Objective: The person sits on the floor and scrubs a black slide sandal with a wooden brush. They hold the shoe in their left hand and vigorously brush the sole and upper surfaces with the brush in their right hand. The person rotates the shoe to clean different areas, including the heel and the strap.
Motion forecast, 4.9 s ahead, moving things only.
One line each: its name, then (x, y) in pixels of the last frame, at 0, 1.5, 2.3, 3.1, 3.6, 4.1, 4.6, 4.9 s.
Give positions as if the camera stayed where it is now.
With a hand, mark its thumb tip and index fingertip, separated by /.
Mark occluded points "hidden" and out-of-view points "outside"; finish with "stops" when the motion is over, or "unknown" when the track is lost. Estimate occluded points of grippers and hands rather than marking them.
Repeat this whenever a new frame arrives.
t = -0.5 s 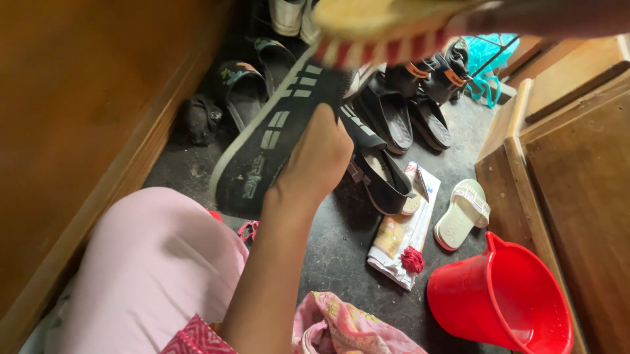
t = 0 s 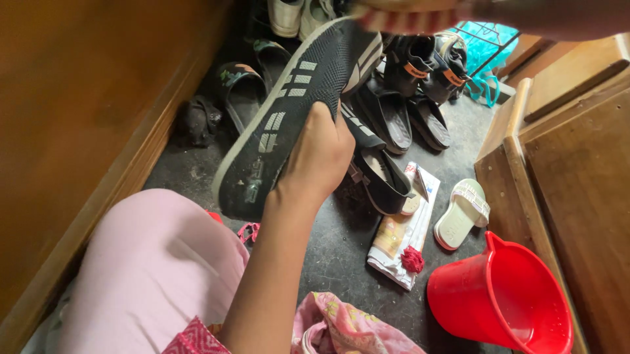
black slip-on shoe with white stripes: (282, 120) (277, 152) (272, 164) (300, 147) (303, 148) (253, 151) (256, 174) (256, 171)
wooden brush with red and white bristles: (413, 14) (377, 30) (386, 33) (379, 8) (348, 116) (344, 145) stops
left hand: (338, 107)/(333, 117) (292, 113)/(299, 118) (295, 166)/(288, 187) (279, 105)/(294, 113) (263, 108)/(287, 115) (249, 127)/(267, 136) (290, 161)/(281, 173) (304, 168)/(281, 168)
right hand: (415, 55)/outside (409, 69)/(406, 2) (415, 68)/(414, 0) (413, 50)/outside (384, 145)/(381, 97) (378, 168)/(369, 127) (370, 166)/(363, 128) (373, 165)/(365, 125)

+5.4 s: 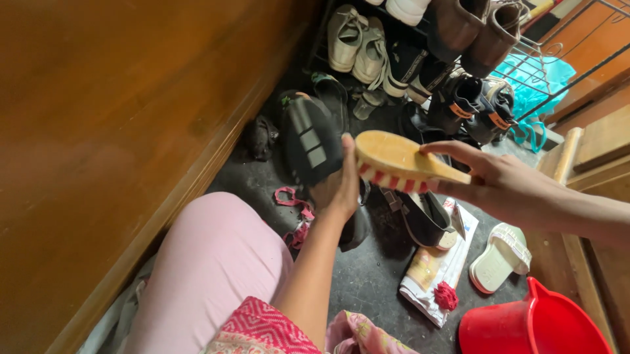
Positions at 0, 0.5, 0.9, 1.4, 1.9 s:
black slip-on shoe with white stripes: (323, 162) (370, 140) (314, 122) (375, 134) (328, 107)
wooden brush with red and white bristles: (404, 162) (393, 60) (369, 144) (389, 72) (380, 129)
left hand: (350, 141)/(340, 142) (332, 81)/(337, 53) (242, 79)/(285, 73) (300, 67)/(371, 46) (259, 70)/(247, 50)
right hand: (429, 188)/(425, 149) (415, 92)/(424, 59) (414, 187)/(409, 148) (414, 109)/(418, 78) (425, 181)/(427, 139)

